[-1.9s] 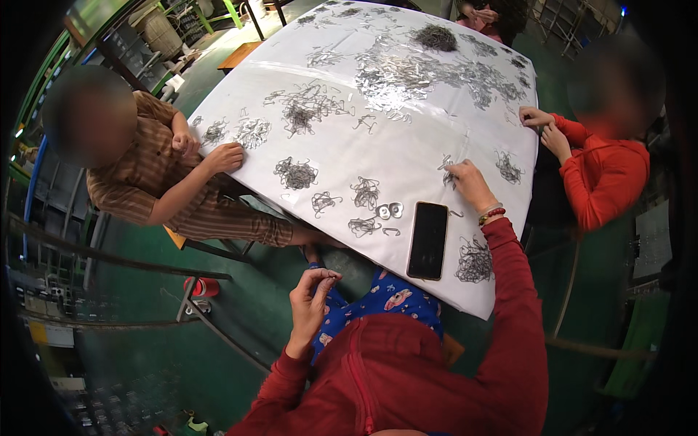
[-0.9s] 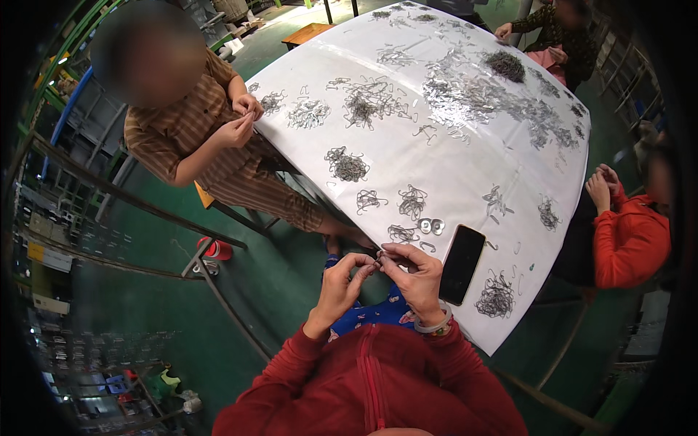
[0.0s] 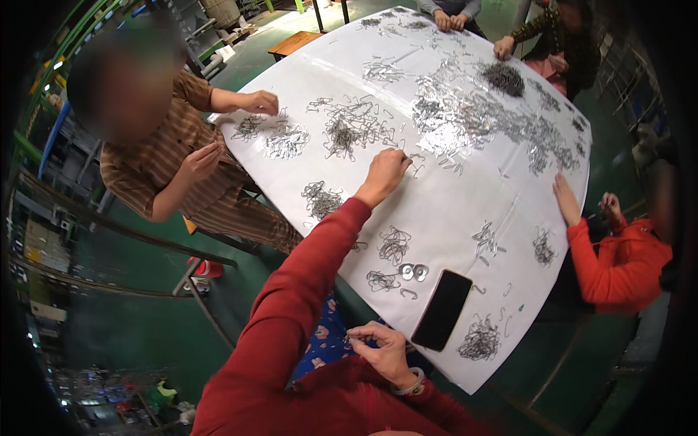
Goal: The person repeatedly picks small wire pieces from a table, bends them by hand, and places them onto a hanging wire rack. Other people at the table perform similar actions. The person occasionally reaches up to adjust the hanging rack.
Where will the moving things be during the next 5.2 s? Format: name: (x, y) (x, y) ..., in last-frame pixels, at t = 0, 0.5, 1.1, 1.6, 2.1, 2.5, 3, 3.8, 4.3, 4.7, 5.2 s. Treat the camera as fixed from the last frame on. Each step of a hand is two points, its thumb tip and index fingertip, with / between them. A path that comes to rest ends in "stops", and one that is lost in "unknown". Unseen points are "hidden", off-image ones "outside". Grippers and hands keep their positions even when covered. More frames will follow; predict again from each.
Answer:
chain of linked wire hooks and metal clips: (348, 338) (352, 335) (360, 319) (338, 317) (338, 323) (351, 323) (346, 320) (340, 336) (330, 343) (328, 354) (338, 341)
small flat metal clip: hidden hidden hidden hidden (479, 252) (357, 312) (346, 317) hidden hidden hidden hidden
small wire hook: hidden hidden hidden hidden hidden hidden hidden hidden hidden (409, 212) (376, 251)
left hand: (403, 165)/(399, 165) (385, 210)/(383, 207) (352, 321)/(352, 316) (328, 312)/(329, 308) (330, 320)/(332, 317) (344, 328)/(345, 323) (342, 325)/(341, 322) (388, 178)/(376, 149) (410, 203)/(399, 177) (402, 210)/(397, 206) (371, 257)/(370, 252)
right hand: (351, 341)/(348, 332) (358, 335)/(354, 328) (366, 318)/(365, 309) (408, 300)/(406, 288) (480, 256)/(479, 247) (369, 314)/(366, 303) (352, 321)/(348, 309) (348, 338)/(344, 329) (337, 346)/(333, 337) (335, 354)/(329, 348) (344, 344)/(340, 337)

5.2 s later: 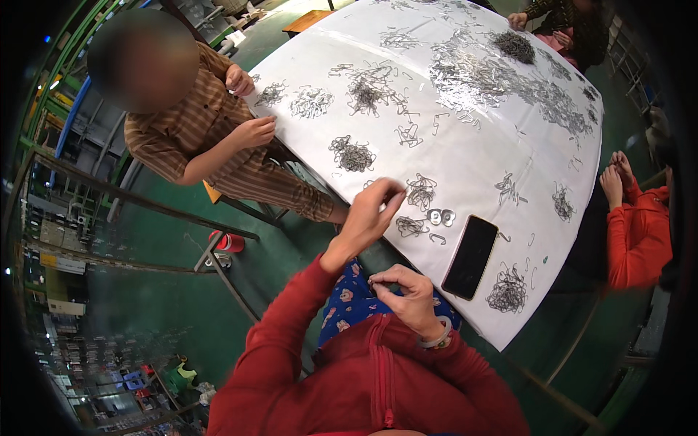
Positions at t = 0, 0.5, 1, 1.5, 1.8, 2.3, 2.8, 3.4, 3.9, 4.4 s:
chain of linked wire hooks and metal clips: (370, 284) (375, 261) (368, 260) (382, 259) (389, 258) (382, 251) (383, 274) (379, 280) (374, 271) (378, 264)
small wire hook: (405, 193) (373, 257) hidden hidden hidden hidden hidden hidden hidden hidden
left hand: (400, 198)/(399, 194) (374, 263)/(371, 258) (363, 260)/(365, 258) (374, 264)/(375, 258) (383, 263)/(381, 256) (357, 220)/(360, 208) (404, 139)/(404, 134) (375, 228)/(375, 221) (370, 276)/(371, 270) (363, 270)/(364, 268)
right hand: (377, 287)/(372, 279) (382, 270)/(380, 258) (511, 190)/(506, 177) (448, 219)/(449, 195) (391, 255)/(393, 234) (390, 254)/(391, 244) (390, 277)/(389, 266) (385, 278)/(384, 269) (383, 280)/(379, 268) (410, 261)/(411, 248)

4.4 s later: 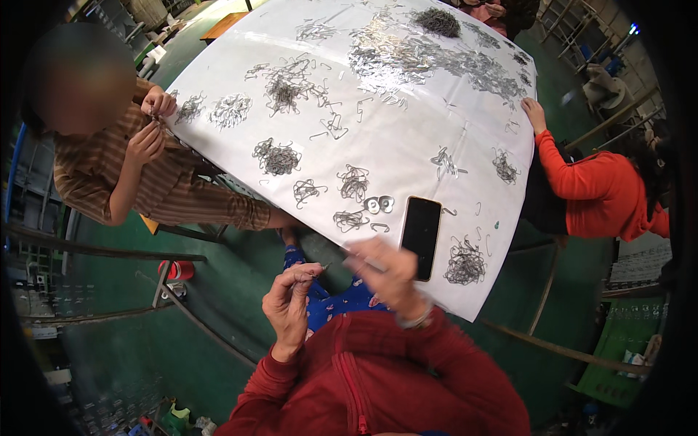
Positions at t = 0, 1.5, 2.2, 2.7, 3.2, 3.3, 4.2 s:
left hand: (309, 278)/(309, 276) (313, 266)/(311, 257) (318, 142)/(318, 138) (319, 272)/(315, 266) (316, 270)/(315, 267) (316, 270)/(316, 268) (326, 270)/(324, 263)
right hand: (355, 258)/(353, 245) (326, 266)/(322, 252) (327, 277)/(320, 267) (328, 270)/(324, 260) (426, 195)/(422, 186) (452, 169)/(449, 164) (335, 261)/(331, 250)

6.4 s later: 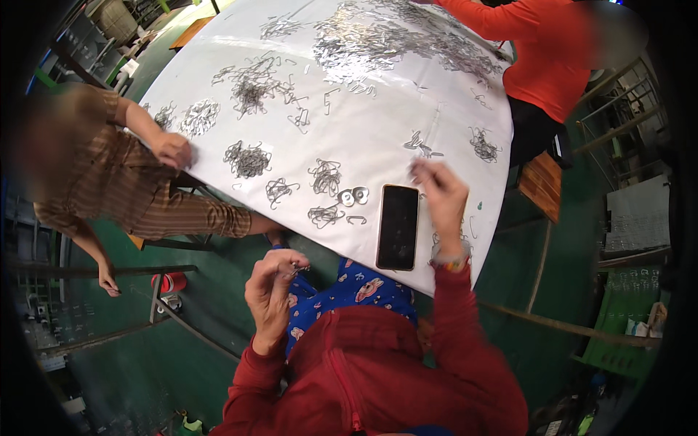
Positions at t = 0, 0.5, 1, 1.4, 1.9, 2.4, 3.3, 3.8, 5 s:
chain of linked wire hooks and metal clips: (303, 267) (275, 256) (278, 256) (284, 252) (281, 261) (278, 265) (292, 272) (291, 266) (295, 254)
left hand: (291, 266)/(290, 266) (260, 256)/(260, 256) (274, 255)/(275, 250) (281, 257)/(279, 253) (272, 148)/(274, 139) (282, 143)/(281, 142) (270, 268)/(269, 267) (282, 269)/(281, 265) (291, 260)/(287, 254)
right hand: (415, 175)/(411, 165) (427, 157)/(422, 150) (286, 251)/(274, 240) (288, 257)/(279, 244) (289, 263)/(282, 254) (286, 266)/(276, 257) (385, 173)/(381, 160) (433, 140)/(431, 136) (297, 248)/(290, 231)

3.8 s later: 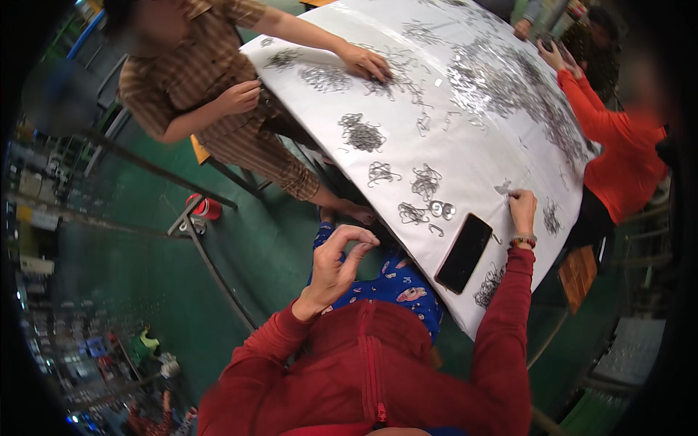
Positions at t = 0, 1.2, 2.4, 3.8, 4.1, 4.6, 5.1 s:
chain of linked wire hooks and metal clips: (377, 244) (385, 236) (367, 250) (380, 247) (382, 244) (404, 243) (392, 242)
left hand: (367, 244)/(369, 239) (376, 240)/(376, 233) (407, 132)/(408, 133) (374, 238)/(374, 235) (375, 241)/(374, 237) (383, 242)/(388, 238) (391, 240)/(391, 225)
right hand: (513, 197)/(512, 192) (391, 232)/(393, 214) (369, 252)/(367, 240) (515, 203)/(513, 203) (511, 200)/(510, 199) (413, 235)/(412, 220) (409, 238)/(413, 228)

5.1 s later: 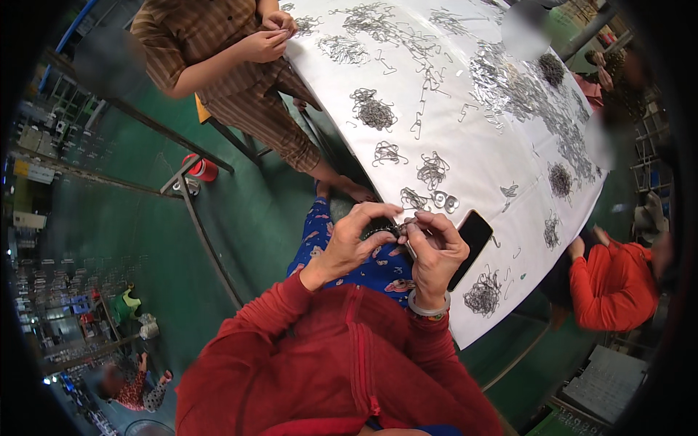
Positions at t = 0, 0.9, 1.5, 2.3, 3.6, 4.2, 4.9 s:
chain of linked wire hooks and metal clips: (390, 228) (383, 235) (410, 218) (395, 229) (387, 227) (378, 234) (383, 201)
left hand: (390, 225)/(392, 209) (431, 121)/(429, 121) (406, 222)/(408, 213) (379, 221)/(380, 214) (398, 188)/(400, 175) (426, 146)/(424, 140) (372, 214)/(368, 203)
right hand: (409, 226)/(416, 216) (409, 225)/(415, 210) (413, 222)/(419, 210) (509, 205)/(510, 207) (411, 229)/(417, 219) (410, 221)/(415, 209) (396, 211)/(391, 198)

